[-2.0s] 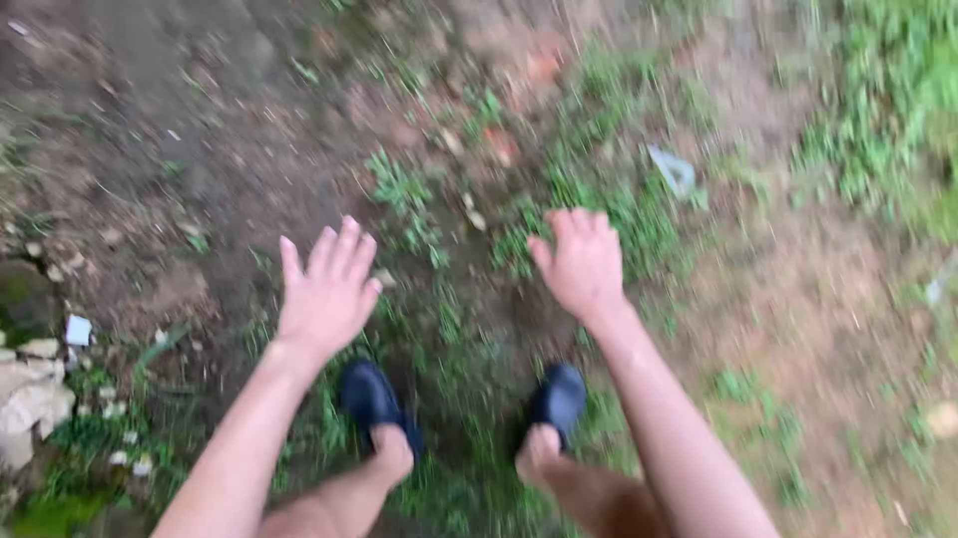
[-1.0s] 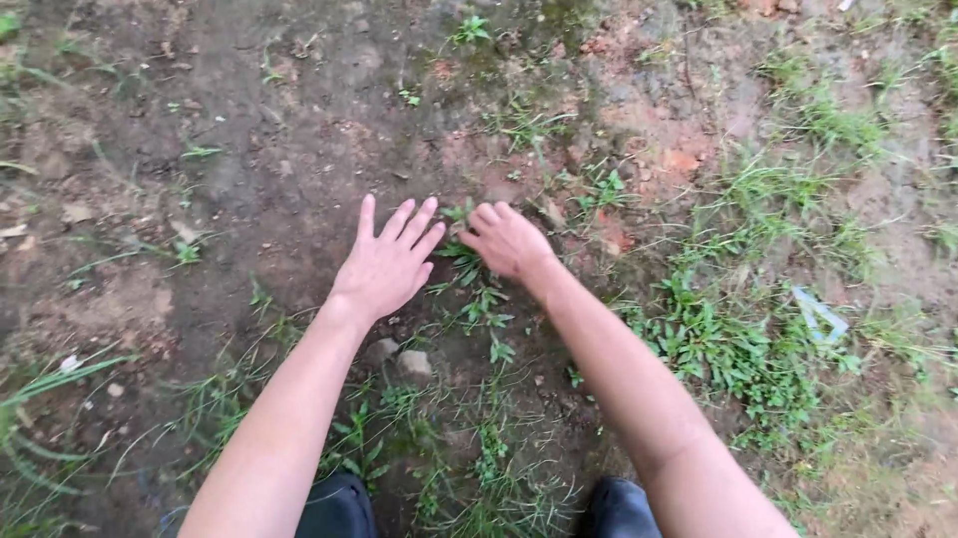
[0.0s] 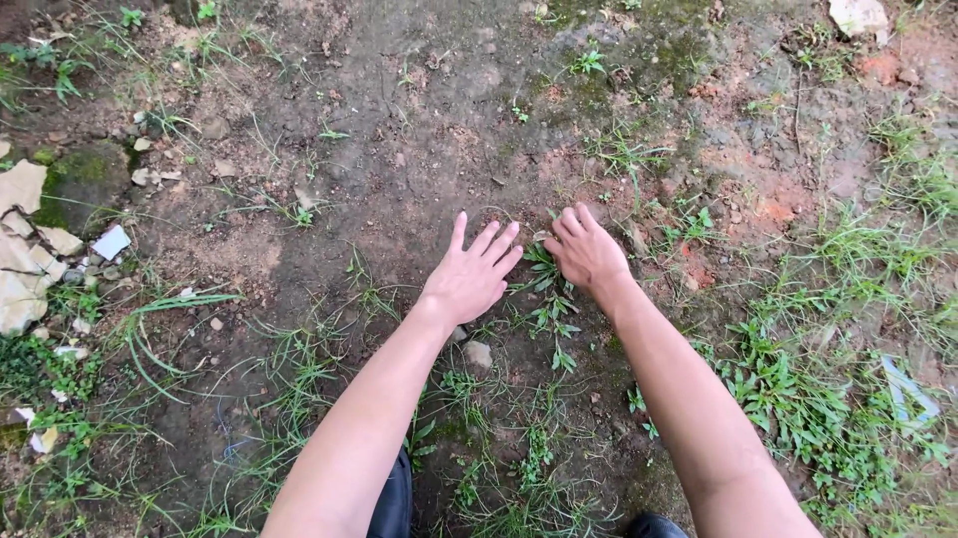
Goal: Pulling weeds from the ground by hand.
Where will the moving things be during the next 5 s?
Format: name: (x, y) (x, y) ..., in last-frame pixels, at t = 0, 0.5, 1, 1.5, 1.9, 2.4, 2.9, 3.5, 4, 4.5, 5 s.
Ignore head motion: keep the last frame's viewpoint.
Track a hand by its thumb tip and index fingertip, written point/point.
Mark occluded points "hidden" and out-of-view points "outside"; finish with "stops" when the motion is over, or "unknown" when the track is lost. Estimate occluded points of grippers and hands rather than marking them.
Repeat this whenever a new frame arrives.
narrow-leaved weed sprig: (545, 260) (545, 260) (552, 253) (568, 253) (590, 256) (627, 232) stops
small green weed tuft: hidden hidden hidden hidden (557, 260) (557, 260) (555, 267) (552, 274) (569, 262) (579, 260) (649, 236)
left hand: (503, 286)/(518, 247) (503, 285)/(520, 248) (503, 285)/(519, 252) (515, 284)/(532, 252) (520, 284)/(534, 245) (517, 271)/(527, 230) (520, 273)/(530, 231) (528, 277)/(539, 234) (534, 277)/(545, 234) (539, 277)/(549, 234) (544, 277)/(554, 236)
right hand: (557, 252)/(555, 237) (566, 257)/(574, 247) (565, 259)/(577, 263) (559, 277)/(572, 281) (595, 261)/(602, 267) (577, 272)/(589, 236) (549, 265)/(550, 257) (562, 257)/(573, 261) (559, 267)/(571, 269) (567, 272)/(576, 279) (646, 249)/(656, 233)

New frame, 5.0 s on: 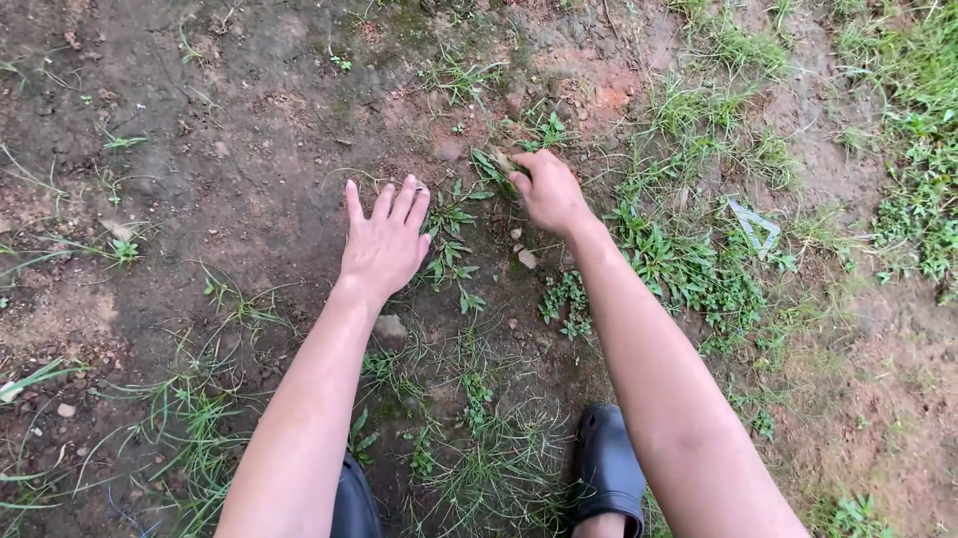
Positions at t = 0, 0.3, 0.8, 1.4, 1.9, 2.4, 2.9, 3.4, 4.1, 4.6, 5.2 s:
right hand: (512, 175)/(516, 156) (506, 201)/(502, 154) (466, 220)/(458, 198) (446, 230)/(466, 196) (438, 227)/(467, 194) (438, 212)/(464, 206) (447, 215)/(461, 216) (446, 221)/(456, 223) (469, 207)/(464, 192) (473, 205)/(469, 192) (468, 208)/(463, 202)

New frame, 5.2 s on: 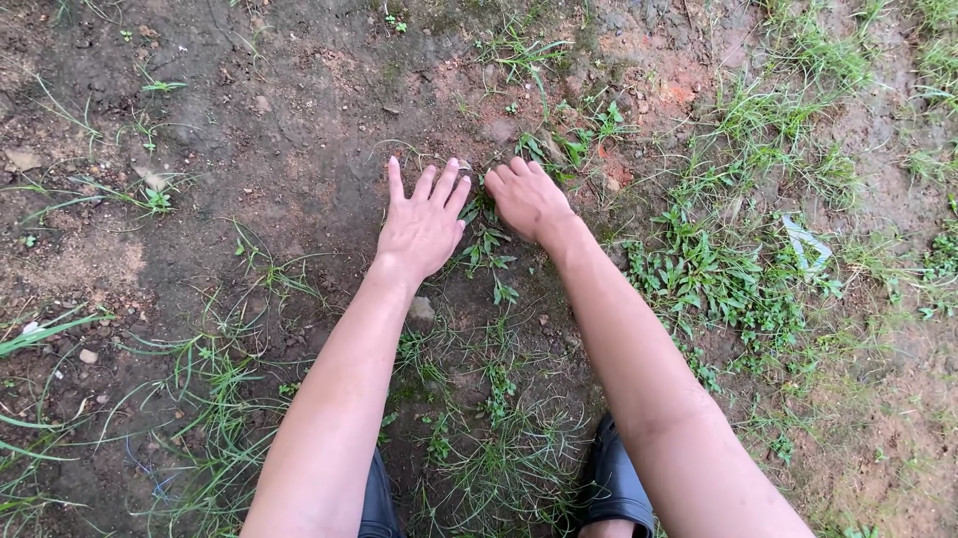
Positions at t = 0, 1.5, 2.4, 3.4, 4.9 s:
right hand: (501, 196)/(496, 189) (479, 212)/(496, 184) (500, 180)/(512, 137) (488, 199)/(504, 179) (483, 206)/(498, 210)

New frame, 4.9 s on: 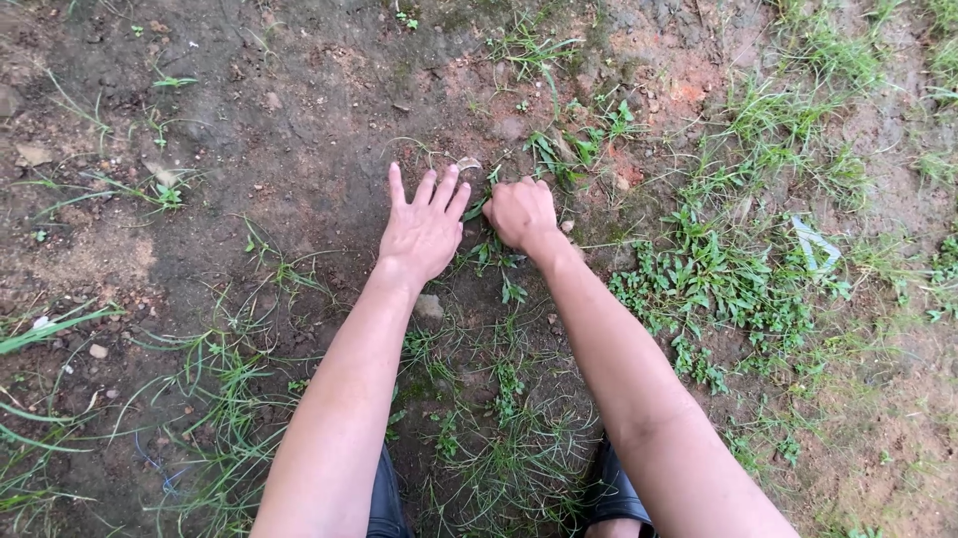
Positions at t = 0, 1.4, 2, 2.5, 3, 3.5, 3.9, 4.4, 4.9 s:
leafy green weed stalk: (501, 265) (501, 265) (501, 265) (501, 265) (501, 265) (501, 265) (492, 258) (488, 252) (487, 248)
left hand: (458, 225)/(463, 183) (455, 228)/(463, 186) (454, 229)/(463, 188) (457, 229)/(464, 189) (456, 228)/(464, 189) (453, 243)/(464, 201) (449, 248)/(465, 207) (459, 247)/(479, 213) (463, 253)/(482, 217)
right hand: (489, 206)/(504, 209) (491, 221)/(510, 211) (496, 204)/(503, 204) (483, 206)/(512, 203) (517, 184)/(523, 190) (501, 232)/(523, 221) (488, 276)/(517, 265) (488, 273)/(511, 271) (482, 265)/(504, 271)

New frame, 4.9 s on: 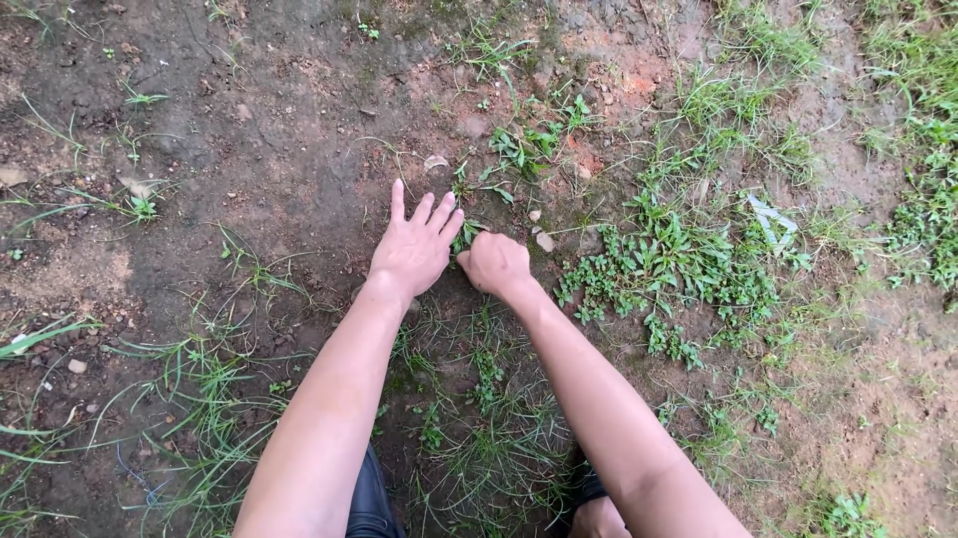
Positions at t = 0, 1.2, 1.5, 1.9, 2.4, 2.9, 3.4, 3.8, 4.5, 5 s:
leafy green weed stalk: (465, 241) (462, 229) (498, 202) (528, 149) stops
ragged low weed clump: (470, 184) (470, 184) (470, 184) (470, 184) (470, 184) (470, 184) (470, 184) (430, 202) (426, 210) (429, 202)
left hand: (441, 245)/(457, 210) (432, 241)/(444, 203) (434, 238)/(443, 198) (434, 236)/(441, 196) (425, 235)/(428, 192) (414, 242)/(413, 201) (416, 238)/(417, 198) stops
right hand: (462, 257)/(484, 261) (467, 230)/(476, 239) (490, 205)/(489, 225) (520, 160)/(522, 175) (532, 158)/(538, 124) (468, 219)/(433, 190) (474, 224)/(456, 213) (459, 221)/(456, 217) (454, 228)/(447, 226) (458, 220)/(455, 206)

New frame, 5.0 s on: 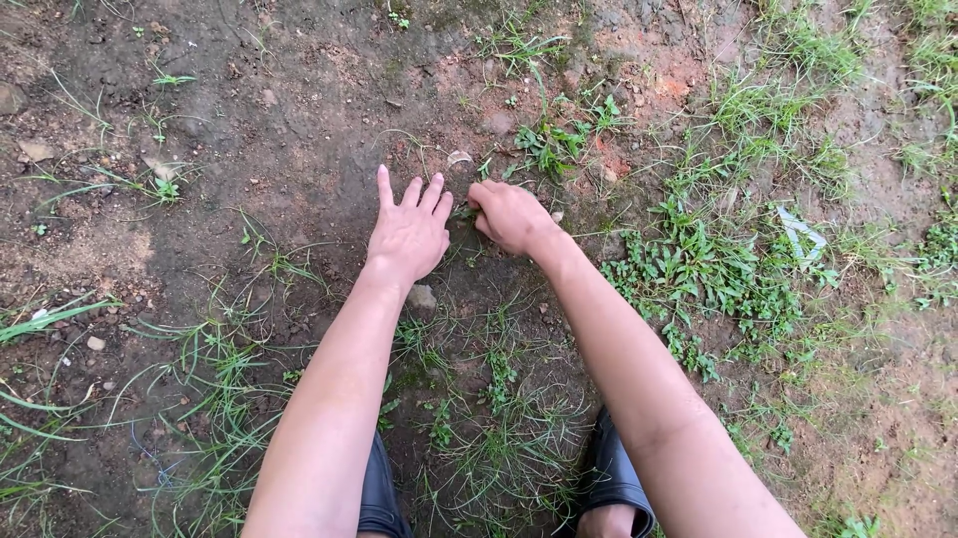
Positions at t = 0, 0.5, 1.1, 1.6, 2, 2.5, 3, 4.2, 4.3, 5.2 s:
ragged low weed clump: (472, 209) (478, 198) (485, 193) (485, 198) (490, 194) (489, 197) (483, 193) (475, 193) stops
right hand: (480, 219)/(477, 205) (491, 209)/(496, 205) (498, 204)/(517, 205) (503, 209)/(509, 215) (494, 217)/(515, 196) (499, 209)/(513, 187) (494, 200)/(506, 186) (488, 201)/(491, 198) (491, 209)/(499, 195) (479, 197)/(488, 202)

